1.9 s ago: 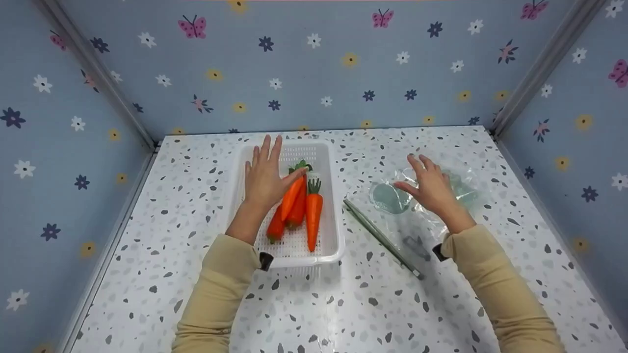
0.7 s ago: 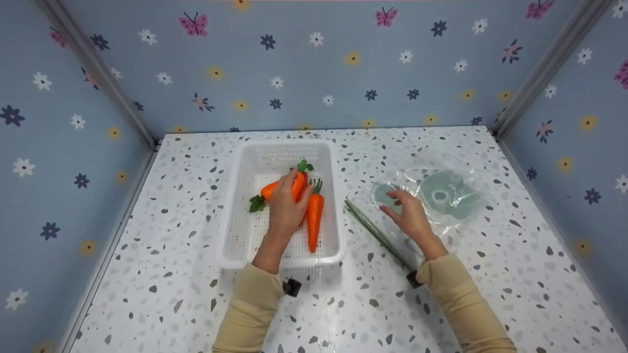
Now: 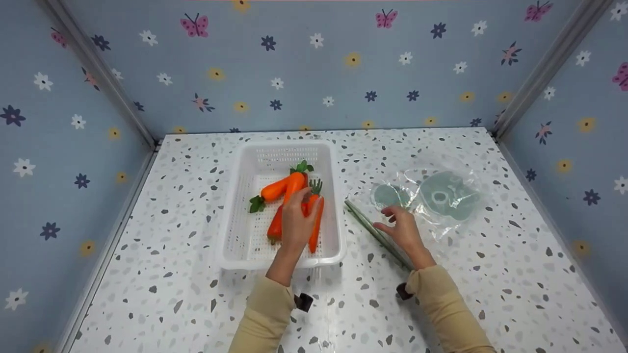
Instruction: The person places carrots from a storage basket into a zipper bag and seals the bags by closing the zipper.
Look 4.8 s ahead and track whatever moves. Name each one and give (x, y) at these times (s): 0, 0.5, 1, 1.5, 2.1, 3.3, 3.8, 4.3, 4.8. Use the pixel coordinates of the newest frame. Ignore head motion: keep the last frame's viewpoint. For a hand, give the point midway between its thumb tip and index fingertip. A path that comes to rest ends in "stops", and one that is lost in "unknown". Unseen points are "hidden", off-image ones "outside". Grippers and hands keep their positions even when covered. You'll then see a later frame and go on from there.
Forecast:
clear zipper bag with green trim: (420, 209) (420, 209) (419, 209) (415, 211) (410, 214) (400, 214) (392, 221) stops
left hand: (310, 189) (316, 198) (328, 205) (339, 212) (354, 212) (358, 215) (351, 214) (340, 216) (342, 217)
right hand: (370, 214) (368, 221) (371, 223) (372, 225) (372, 222) (364, 221) (385, 210) (403, 204) (406, 200)

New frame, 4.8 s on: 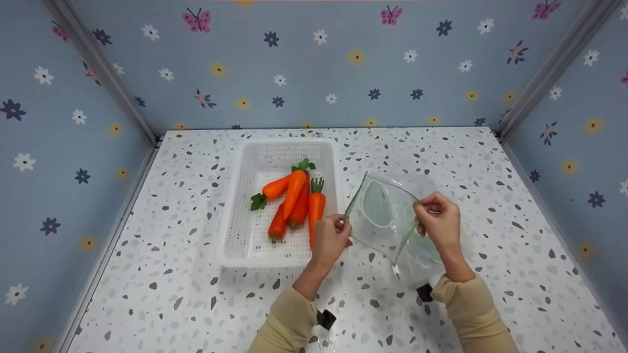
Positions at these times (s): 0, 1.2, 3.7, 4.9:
left hand: (343, 217) (321, 178) unknown

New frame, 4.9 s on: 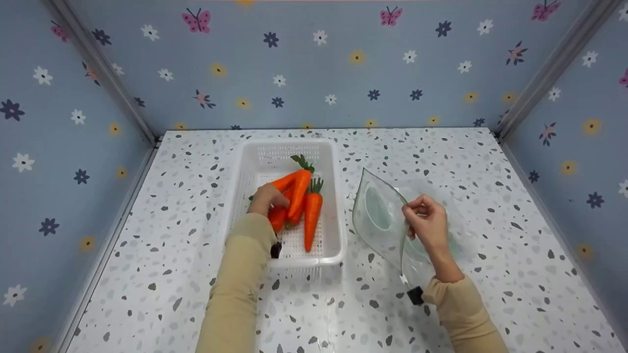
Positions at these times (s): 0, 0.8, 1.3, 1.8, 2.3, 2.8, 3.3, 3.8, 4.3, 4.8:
clear zipper bag with green trim: (401, 223) (402, 223) (403, 225) (402, 223) (400, 222) (398, 221) (397, 219) (398, 215) (399, 212) (401, 207)
dark orange carrot with short stem: (281, 212) (287, 183) (304, 174) (324, 182) (344, 200) (355, 210) (369, 212) (383, 213) (393, 226) (401, 217)
left hand: (276, 197) (278, 178) (289, 177) (305, 187) (324, 201) (340, 209) (353, 212) (369, 211) (384, 207) (384, 197)
right hand: (398, 204) (398, 205) (399, 206) (398, 206) (397, 204) (391, 203) (385, 198) (384, 191) (394, 180) (403, 172)

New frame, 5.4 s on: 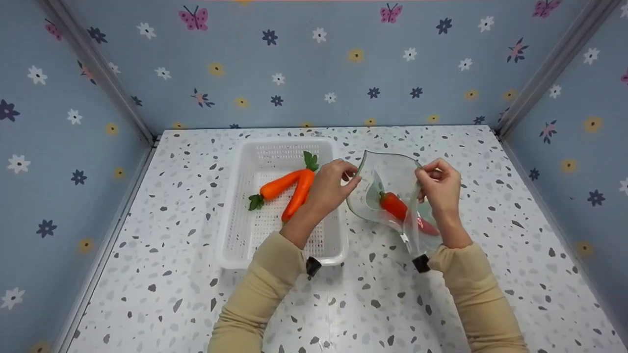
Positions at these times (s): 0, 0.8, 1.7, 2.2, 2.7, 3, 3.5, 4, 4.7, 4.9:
bright orange carrot with leafy top: (300, 191) (300, 191) (300, 191) (300, 193) (300, 191) (300, 188) (307, 174) (320, 166) (351, 182) (356, 190)
left hand: (352, 171) (311, 156) (293, 176) (297, 183) (295, 184) (293, 180) (299, 168) (313, 160) (340, 180) (342, 188)

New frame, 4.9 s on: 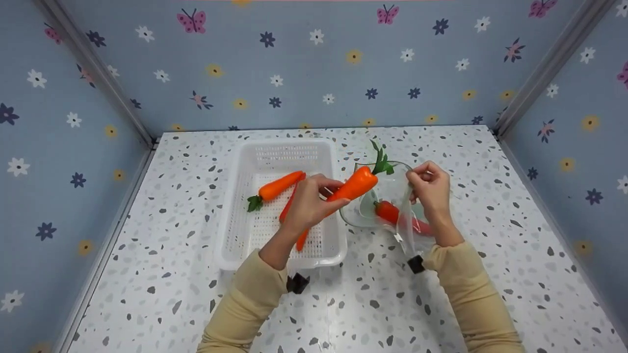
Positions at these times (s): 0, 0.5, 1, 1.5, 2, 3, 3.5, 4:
bright orange carrot with leafy top: (350, 190) (355, 206) (366, 211) (376, 215) (379, 222) (371, 222) stops
left hand: (340, 189) (344, 205) (355, 208) (366, 209) (379, 203) (346, 178) (311, 167) (290, 172)

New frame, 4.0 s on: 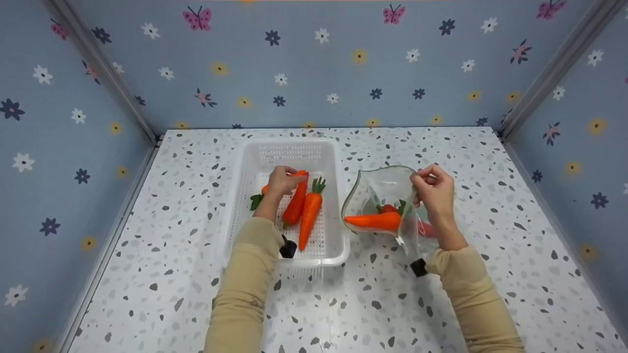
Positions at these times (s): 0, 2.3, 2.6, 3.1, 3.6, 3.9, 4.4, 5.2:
dark orange carrot with short stem: (296, 203) (297, 194) (299, 186) (312, 178) (335, 185) (344, 195) (354, 206) (378, 209)
left hand: (293, 171) (286, 192) (287, 187) (300, 184) (319, 193) (326, 203) (332, 213) (359, 216)

